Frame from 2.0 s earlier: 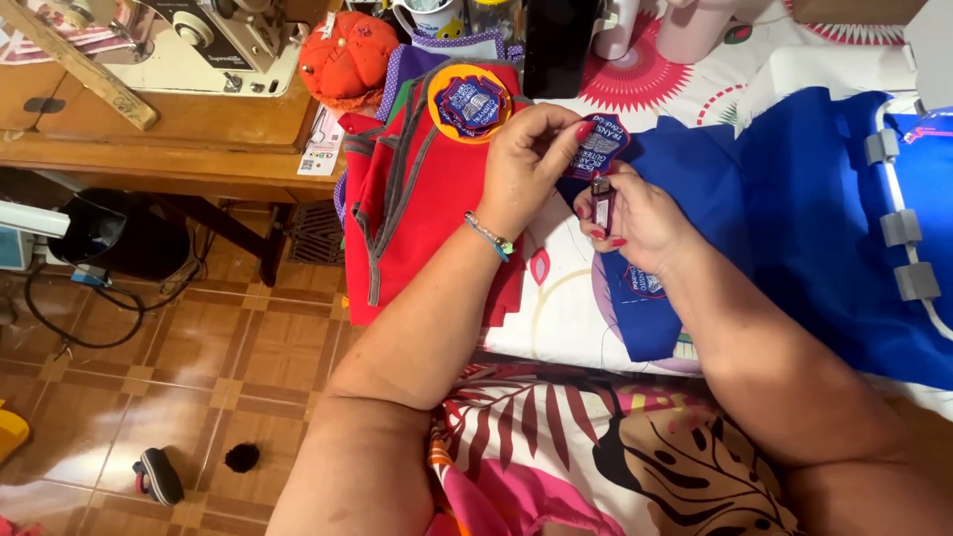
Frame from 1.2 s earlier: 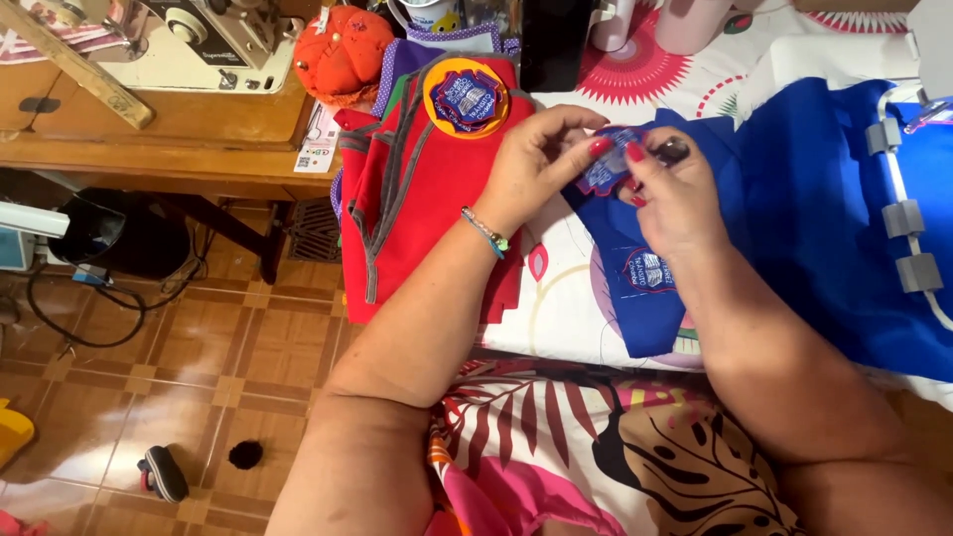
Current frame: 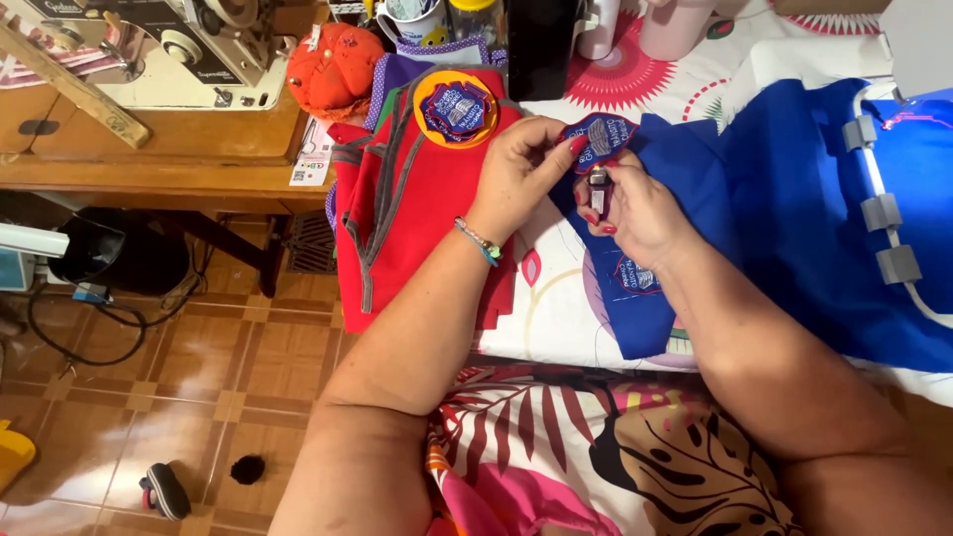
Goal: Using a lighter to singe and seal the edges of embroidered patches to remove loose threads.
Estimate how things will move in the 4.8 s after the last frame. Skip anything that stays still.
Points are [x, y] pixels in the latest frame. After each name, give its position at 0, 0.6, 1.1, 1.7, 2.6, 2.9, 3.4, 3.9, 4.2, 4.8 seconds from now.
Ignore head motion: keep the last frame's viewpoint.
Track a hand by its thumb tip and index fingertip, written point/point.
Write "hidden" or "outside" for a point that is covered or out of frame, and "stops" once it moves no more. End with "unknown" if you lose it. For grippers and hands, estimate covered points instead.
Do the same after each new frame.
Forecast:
blue embroidered patch with red border: [597, 140] [597, 140] [595, 150] [583, 137] [579, 134] [579, 136] [590, 153] [593, 155] [585, 149] [585, 150]
purple lighter: [599, 195] [615, 185] [649, 159] [607, 194] [603, 187] [611, 180] [649, 157] [647, 166] [643, 170] [637, 175]
left hand: [582, 143]/[579, 144] [578, 139]/[577, 143] [582, 147]/[580, 150] [571, 135]/[567, 140] [568, 130]/[561, 137] [569, 132]/[563, 138] [581, 144]/[575, 153] [580, 140]/[582, 141] [574, 130]/[577, 131] [570, 123]/[575, 137]
right hand: [607, 165]/[602, 161] [625, 156]/[620, 157] [622, 147]/[632, 138] [615, 165]/[605, 169] [615, 154]/[615, 163] [624, 148]/[622, 157] [617, 150]/[621, 140] [615, 153]/[623, 152] [618, 153]/[618, 156] [593, 173]/[604, 174]

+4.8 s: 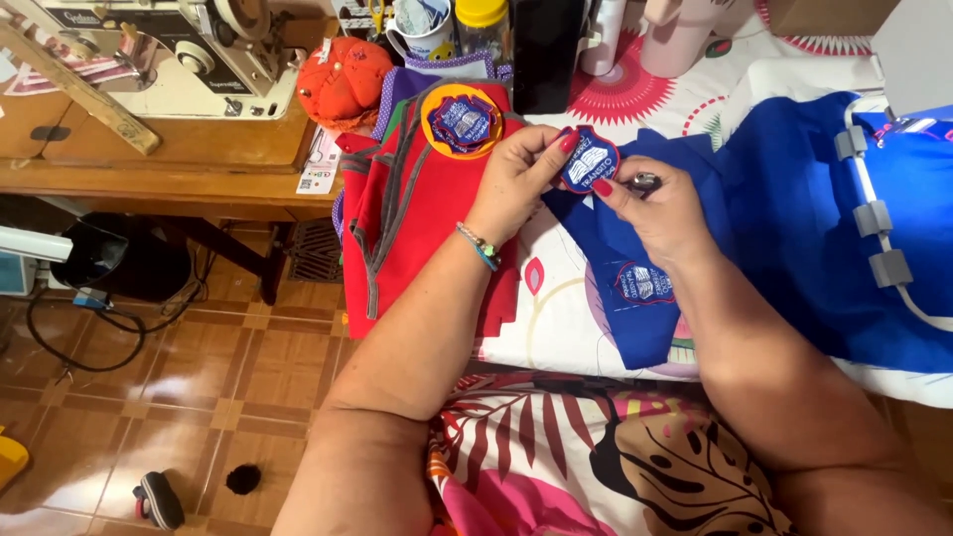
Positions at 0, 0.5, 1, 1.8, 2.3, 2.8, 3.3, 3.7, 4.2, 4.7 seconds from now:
blue embroidered patch with red border: [588, 161] [594, 163] [589, 168] [610, 153] [597, 147] [604, 155] [603, 159] [601, 160] [601, 159] [607, 170]
purple lighter: [639, 186] [636, 188] [640, 187] [662, 178] [638, 192] [613, 200] [614, 196] [611, 194] [657, 168] [663, 170]
left hand: [574, 135]/[579, 148] [578, 133]/[584, 170] [582, 135]/[580, 177] [603, 180]/[594, 180] [580, 165]/[574, 159] [588, 174]/[580, 170] [590, 178]/[580, 176] [588, 178]/[580, 176] [592, 181]/[583, 182] [599, 167]/[597, 181]
right hand: [595, 183]/[607, 184] [593, 191]/[604, 187] [607, 177]/[610, 181] [625, 154]/[631, 167] [644, 141]/[632, 169] [621, 170]/[615, 178] [627, 161]/[625, 170] [625, 160]/[620, 174] [624, 164]/[638, 152] [619, 156]/[627, 168]

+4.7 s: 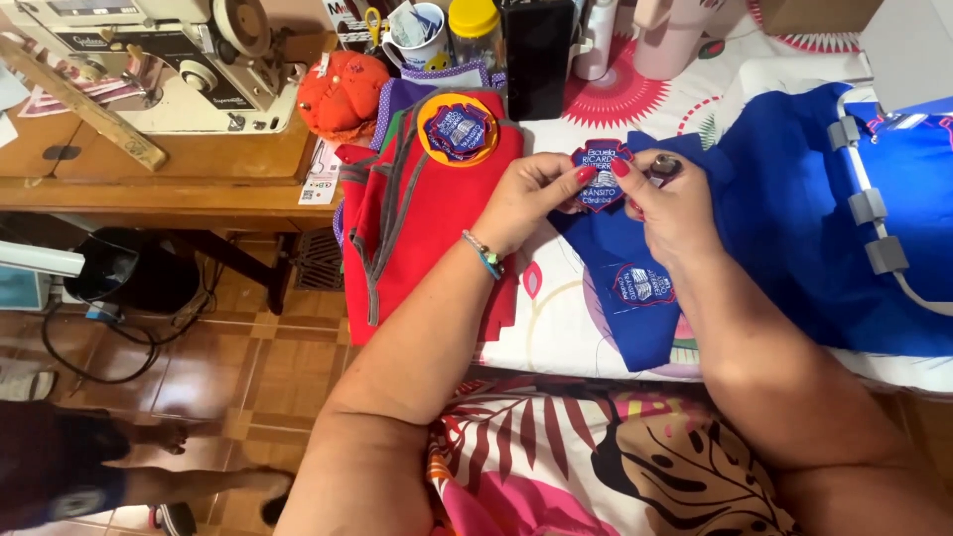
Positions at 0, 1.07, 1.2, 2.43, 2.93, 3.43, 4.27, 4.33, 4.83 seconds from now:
blue embroidered patch with red border: [600, 174] [616, 193] [615, 189] [608, 190] [473, 120] [460, 135] [392, 179] stops
purple lighter: [657, 173] [660, 172] [657, 169] [662, 173] [627, 167] [584, 211] [541, 238] stops
left hand: [591, 172]/[590, 185] [620, 220]/[619, 207] [613, 214]/[616, 204] [602, 207]/[605, 200] [454, 110]/[452, 119] [478, 141]/[465, 118] [462, 468]/[474, 434] [438, 495]/[455, 459] [393, 418]/[406, 407]
right hand: [612, 160]/[620, 171] [608, 162]/[623, 170] [606, 160]/[618, 173] [618, 154]/[652, 195] [606, 163]/[627, 160] [580, 211]/[579, 193] outside [502, 506]/[459, 498] unknown

